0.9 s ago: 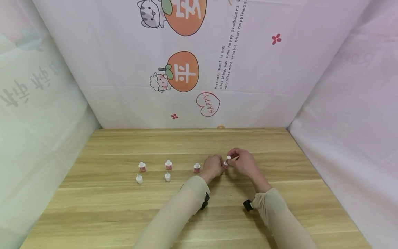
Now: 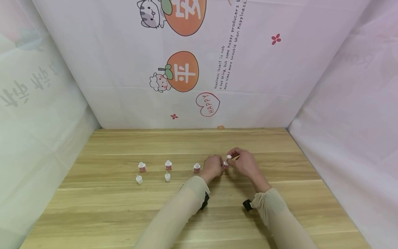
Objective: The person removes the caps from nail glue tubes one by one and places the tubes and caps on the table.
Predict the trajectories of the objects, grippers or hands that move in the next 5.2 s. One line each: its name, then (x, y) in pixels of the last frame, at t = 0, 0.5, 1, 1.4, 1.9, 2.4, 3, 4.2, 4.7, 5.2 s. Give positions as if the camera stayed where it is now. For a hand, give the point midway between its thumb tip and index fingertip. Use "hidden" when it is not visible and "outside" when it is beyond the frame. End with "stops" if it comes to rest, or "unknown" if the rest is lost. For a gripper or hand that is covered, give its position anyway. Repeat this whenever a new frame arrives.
white nail glue brush cap: (229, 158) (229, 157) (228, 157) (228, 157) (229, 156) (230, 153) (235, 152) (238, 160) (236, 165) (231, 169)
left hand: (227, 167) (227, 167) (227, 167) (227, 167) (227, 167) (227, 168) (226, 166) (219, 157) (216, 153) (210, 149)
right hand: (232, 157) (232, 157) (232, 157) (231, 158) (232, 156) (233, 153) (237, 151) (238, 160) (236, 165) (234, 170)

